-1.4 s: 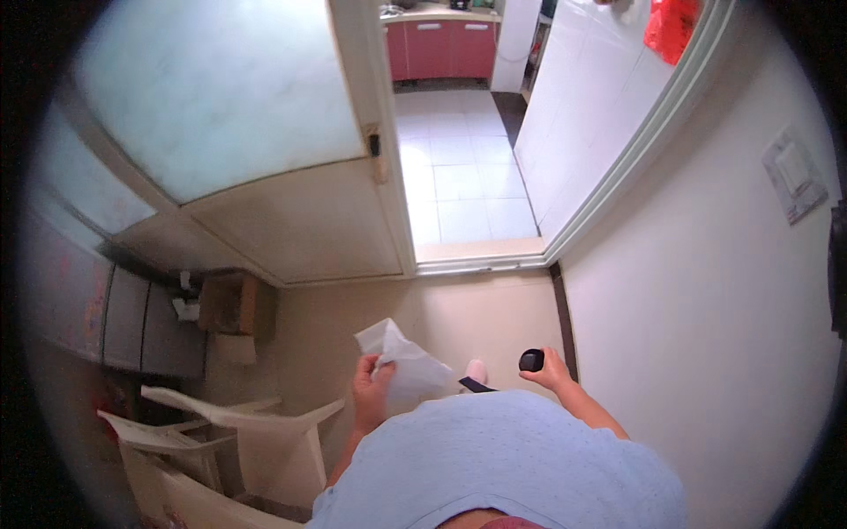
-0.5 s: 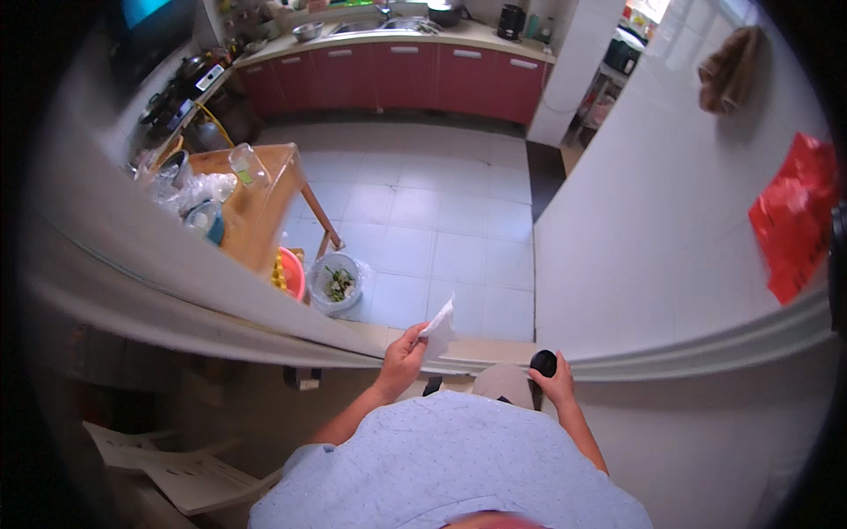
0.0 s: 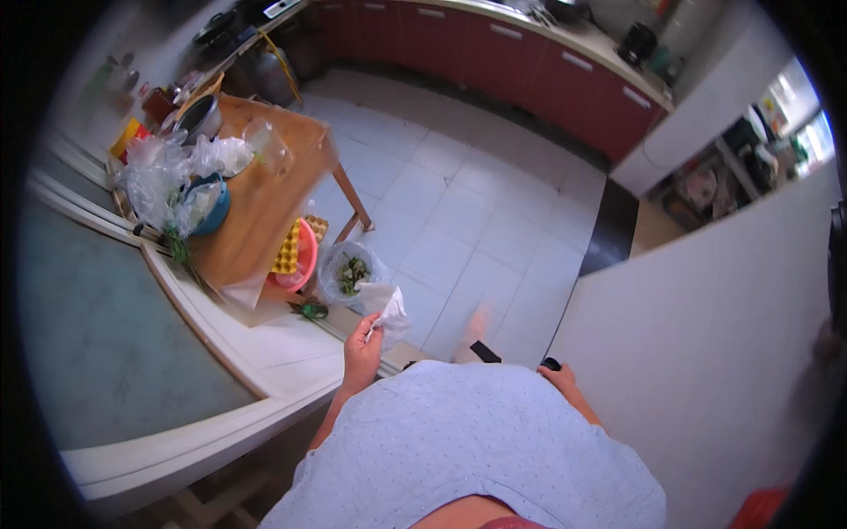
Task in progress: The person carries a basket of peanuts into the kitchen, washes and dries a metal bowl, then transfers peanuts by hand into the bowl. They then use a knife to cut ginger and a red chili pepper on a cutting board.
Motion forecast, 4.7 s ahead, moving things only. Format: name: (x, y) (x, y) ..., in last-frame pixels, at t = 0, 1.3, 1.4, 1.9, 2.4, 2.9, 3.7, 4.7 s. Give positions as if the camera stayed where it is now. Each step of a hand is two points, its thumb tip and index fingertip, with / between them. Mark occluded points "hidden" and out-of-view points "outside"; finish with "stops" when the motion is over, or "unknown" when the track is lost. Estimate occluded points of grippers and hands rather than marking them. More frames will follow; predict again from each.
white paper towel: (388, 312) (394, 33) (396, 34) (376, 44) (396, 78) (399, 88) (430, 66) (405, 39)
round black lid: (551, 365) (474, 65) (442, 45) (384, 62) (404, 99) (411, 106) (431, 92) (409, 54)
small red scrap: hidden hidden hidden hidden (393, 97) (398, 86) (409, 65) hidden
left hand: (381, 326)/(384, 312) (384, 32)/(383, 30) (386, 34)/(389, 32) (371, 44)/(374, 46) (390, 83)/(393, 83) (395, 93)/(398, 94) (418, 72)/(423, 74) (399, 38)/(399, 42)
right hand: (538, 370)/(558, 369) (462, 45)/(470, 42) (436, 28)/(435, 22) (376, 33)/(367, 30) (402, 93)/(402, 94) (404, 114)/(404, 115) (407, 64)/(406, 68) (406, 35)/(405, 39)

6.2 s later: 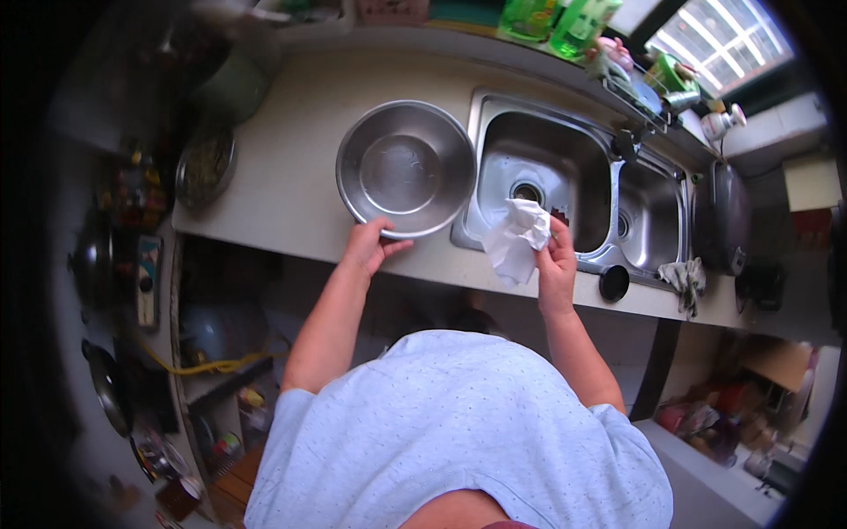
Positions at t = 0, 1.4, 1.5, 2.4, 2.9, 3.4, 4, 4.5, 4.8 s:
white paper towel: (517, 239) (590, 135) (582, 127) (560, 116) (554, 134) (523, 131) (473, 130) (577, 126) (566, 122)
stainless steel bowl: (405, 169) (609, 152) (611, 160) (577, 120) (566, 119) (578, 149) (567, 140) (558, 144) (555, 138)
left hand: (391, 220)/(394, 218) (541, 193)/(538, 179) (541, 198)/(537, 184) (506, 160)/(499, 148) (498, 163)/(491, 150) (513, 200)/(510, 191) (500, 196)/(502, 190) (492, 199)/(487, 182) (499, 202)/(496, 191)
right hand: (537, 237)/(540, 218) (598, 142)/(607, 132) (587, 133)/(595, 122) (554, 142)/(557, 125) (552, 174)/(550, 159) (521, 185)/(519, 167) (485, 172)/(474, 155) (574, 151)/(582, 133) (568, 132)/(573, 121)

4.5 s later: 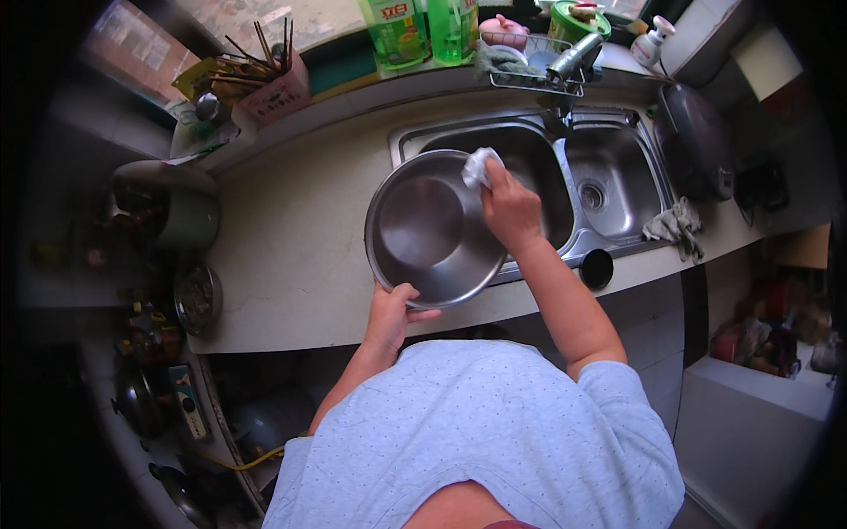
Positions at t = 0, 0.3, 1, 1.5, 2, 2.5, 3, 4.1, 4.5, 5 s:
white paper towel: (478, 167) (460, 173) (395, 263) (368, 246) (433, 241) (417, 267) (407, 270) (458, 260) (502, 157) (387, 223)
stainless steel bowl: (437, 229) (433, 223) (430, 218) (419, 215) (413, 222) (421, 221) (402, 215) (393, 211) (424, 233) (452, 254)
left hand: (414, 290)/(411, 267) (423, 288)/(424, 271) (415, 284)/(413, 262) (407, 285)/(406, 266) (398, 286)/(387, 261) (410, 289)/(399, 265) (391, 278)/(386, 264) (402, 271)/(401, 259) (410, 292)/(414, 282) (420, 303)/(420, 285)
right hand: (487, 192)/(484, 172) (467, 182)/(466, 169) (413, 251)/(395, 236) (392, 257)/(381, 243) (422, 271)/(414, 259) (431, 261)/(424, 254) (433, 267)/(424, 255) (452, 233)/(451, 230) (491, 167)/(493, 142) (418, 215)/(395, 205)

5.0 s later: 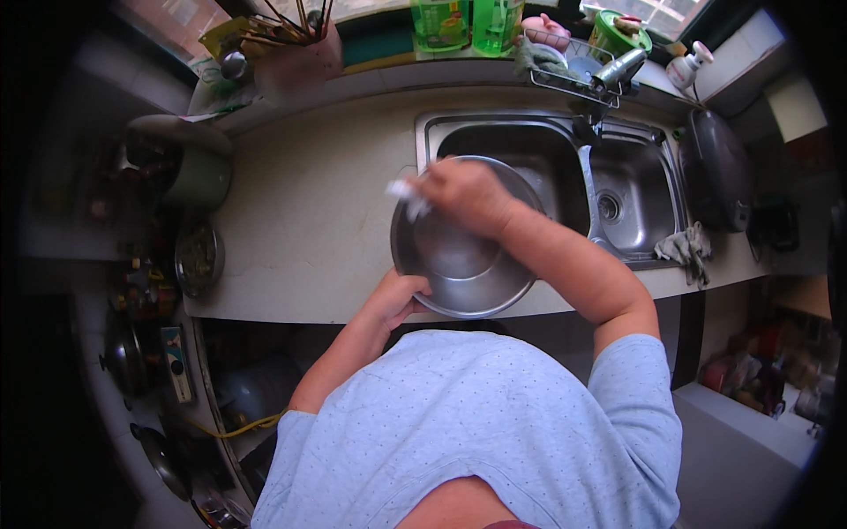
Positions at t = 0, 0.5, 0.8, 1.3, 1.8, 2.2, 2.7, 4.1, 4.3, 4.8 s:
white paper towel: (408, 197) (440, 204) (393, 239) (382, 241) (386, 218) (384, 236) (406, 263) (407, 280) (381, 175) (414, 200)
stainless steel bowl: (467, 238) (449, 217) (450, 218) (445, 217) (445, 221) (446, 227) (421, 221) (391, 225) (393, 230) (349, 237)
left hand: (429, 284)/(430, 265) (424, 271)/(427, 262) (428, 272)/(431, 261) (418, 276)/(423, 262) (421, 275)/(425, 265) (422, 283)/(426, 268) (403, 278)/(404, 265) (368, 274)/(375, 268) (377, 282)/(384, 276) (334, 291)/(337, 282)
right hand: (441, 194)/(419, 180) (459, 210)/(450, 188) (406, 239)/(403, 235) (407, 248)/(398, 244) (408, 213)/(402, 207) (409, 243)/(402, 233) (429, 258)/(420, 261) (405, 270)/(395, 263) (377, 195)/(373, 186) (384, 267)/(373, 259)

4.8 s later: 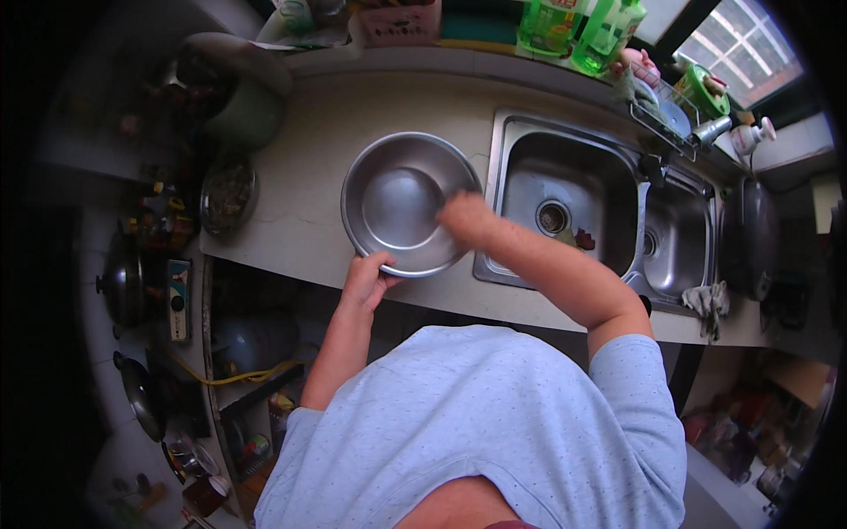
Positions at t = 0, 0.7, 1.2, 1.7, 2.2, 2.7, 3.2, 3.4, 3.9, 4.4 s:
white paper towel: (464, 184) (486, 229) (493, 238) (473, 236) stops
woven basket of peanuts: hidden hidden outside outside outside outside outside outside (285, 481) (311, 375)
clear plastic jar with green label: hidden hidden outside outside outside outside outside outside outside (260, 491)
left hand: (391, 256)/(393, 247) (352, 264)/(366, 262) (436, 411)/(446, 412) (448, 459)/(452, 455) outside outside outside outside outside (293, 472)/(268, 460)
right hand: (449, 243)/(438, 232) (463, 251)/(469, 239) (458, 324)/(456, 323) (436, 424)/(442, 423) (418, 507)/(418, 503) outside/(396, 528) outside outside (321, 492)/(312, 482) (358, 410)/(357, 389)

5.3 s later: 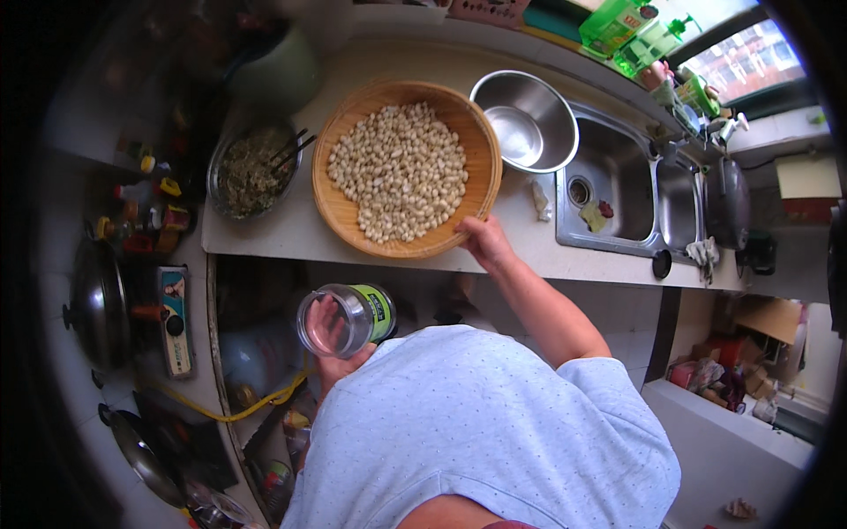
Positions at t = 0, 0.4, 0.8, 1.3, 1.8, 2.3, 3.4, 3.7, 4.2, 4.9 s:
stainless steel bowl: (525, 122) (525, 122) (525, 122) (526, 131) (532, 141) stops
clear plastic jar with green label: (347, 319) (413, 262) (443, 233) (481, 142) (542, 137) (545, 146) stops
handful of peanuts: hidden hidden hidden hidden hidden hidden (467, 121) (568, 104) (588, 102) (582, 127)
left hand: (369, 350)/(313, 302) (433, 300)/(371, 246) (474, 264)/(406, 217) (510, 177)/(462, 114) (544, 153)/(531, 107) (370, 159)/(380, 160) (442, 101)/(444, 99) (554, 79)/(558, 80) (574, 81)/(576, 88) (563, 81)/(563, 78)
right hand: (457, 226)/(453, 206) (466, 223)/(459, 204) (481, 192)/(471, 189) (551, 164)/(543, 172) (577, 198)/(568, 208) (526, 157)/(503, 159) (458, 105)/(456, 99) (572, 83)/(567, 77) (591, 90)/(589, 92) (590, 94)/(583, 98)

